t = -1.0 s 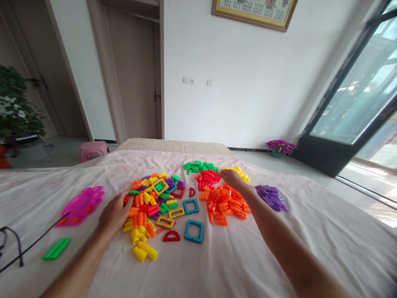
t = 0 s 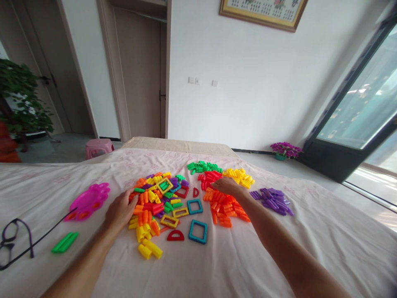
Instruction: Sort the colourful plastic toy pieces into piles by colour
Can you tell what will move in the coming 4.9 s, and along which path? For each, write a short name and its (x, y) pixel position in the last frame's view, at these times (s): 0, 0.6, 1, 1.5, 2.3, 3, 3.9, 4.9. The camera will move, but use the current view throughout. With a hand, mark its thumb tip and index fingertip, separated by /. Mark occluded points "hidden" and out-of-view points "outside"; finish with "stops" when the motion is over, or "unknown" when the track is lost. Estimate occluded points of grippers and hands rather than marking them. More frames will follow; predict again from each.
red semicircle tile: (176, 236) (176, 236) (176, 236) (173, 233) (194, 193) stops
yellow tube block: hidden hidden hidden hidden hidden (154, 228) (234, 181) hidden

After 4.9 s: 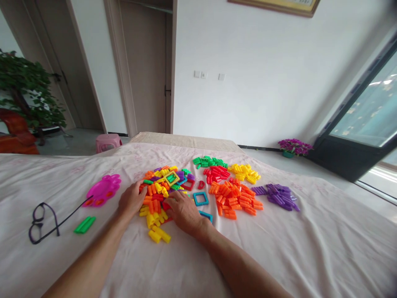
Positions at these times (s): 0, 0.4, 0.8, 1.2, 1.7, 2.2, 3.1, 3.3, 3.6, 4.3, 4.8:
red tube block: (166, 204) (171, 200) (215, 171) hidden hidden hidden hidden hidden hidden hidden hidden
purple tube block: hidden (166, 203) (166, 203) (166, 203) (165, 204) (166, 204) (235, 167) (254, 174) hidden hidden hidden
left hand: (145, 187)/(144, 182) (145, 187)/(144, 182) (145, 187)/(144, 182) (145, 187)/(144, 182) (145, 187)/(144, 181) (146, 187)/(145, 182) (146, 187)/(145, 182) (146, 187)/(145, 182) (146, 185)/(145, 179) (162, 237)/(162, 200) (165, 187)/(160, 172)
right hand: (167, 211)/(164, 203) (174, 201)/(175, 202) (216, 173)/(213, 168) (188, 190)/(182, 188) (166, 208)/(162, 200) (164, 210)/(167, 205) (240, 167)/(237, 165) (261, 174)/(260, 171) (276, 179)/(275, 174) (202, 185)/(193, 184) (187, 199)/(180, 196)

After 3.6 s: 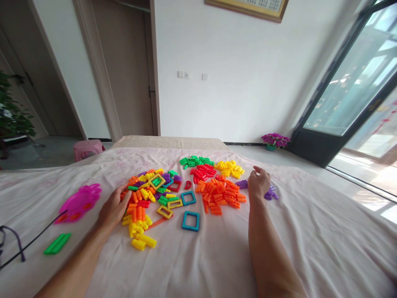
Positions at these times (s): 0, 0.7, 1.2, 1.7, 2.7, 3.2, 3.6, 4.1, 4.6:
yellow tube block: hidden hidden hidden hidden (156, 199) (224, 166) hidden hidden hidden
left hand: (128, 192)/(127, 185) (148, 243)/(145, 205) (149, 191)/(142, 176) (115, 198)/(114, 192) (123, 194)/(123, 190) stops
right hand: (254, 172)/(254, 167) (185, 185)/(177, 185) (171, 200)/(165, 199) (154, 213)/(145, 206) (162, 195)/(161, 196) (229, 165)/(226, 165) unknown

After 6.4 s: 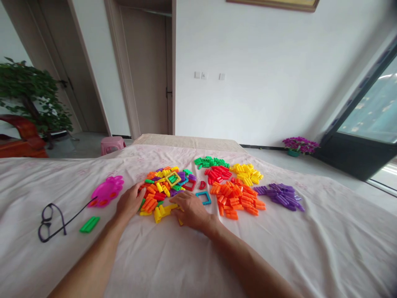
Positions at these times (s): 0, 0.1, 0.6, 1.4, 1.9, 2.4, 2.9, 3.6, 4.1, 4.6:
yellow tube block: (172, 207) (169, 210) (172, 201) (176, 197) (223, 171) (247, 172) hidden hidden hidden hidden
yellow tube block: hidden hidden hidden hidden (170, 203) (170, 203) (170, 203) (170, 207) (211, 174) (247, 170)
left hand: (144, 188)/(144, 183) (144, 188)/(144, 183) (144, 188)/(144, 183) (171, 197)/(172, 197) (161, 190)/(165, 187) (140, 186)/(142, 181) (140, 187)/(143, 183) (142, 185)/(143, 183) stops
right hand: (173, 212)/(169, 203) (170, 216)/(167, 207) (175, 207)/(174, 199) (179, 203)/(174, 194) (222, 173)/(218, 170) (253, 176)/(252, 168) (184, 200)/(176, 196) (174, 209)/(172, 206) (214, 178)/(211, 174) (250, 171)/(247, 166)

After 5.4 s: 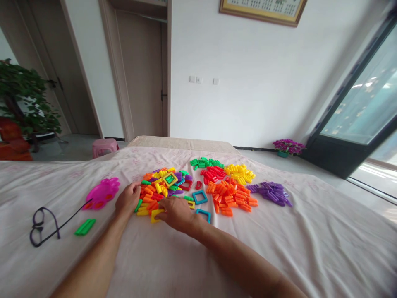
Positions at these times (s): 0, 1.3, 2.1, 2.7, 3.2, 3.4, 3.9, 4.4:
yellow tube block: hidden hidden (177, 192) (178, 194) (195, 173) (227, 168) hidden hidden
right hand: (157, 217)/(162, 210) (184, 186)/(181, 188) (183, 190)/(180, 188) (183, 190)/(181, 190) (200, 176)/(198, 175) (230, 170)/(229, 169) (207, 169)/(203, 165) (168, 196)/(164, 191)

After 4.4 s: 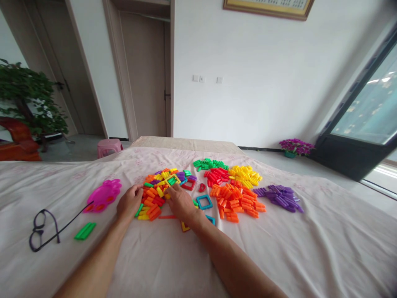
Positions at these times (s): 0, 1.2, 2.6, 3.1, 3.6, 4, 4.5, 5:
green tube block: (179, 204) (179, 204) (179, 204) (179, 204) (175, 205) (192, 184) hidden hidden

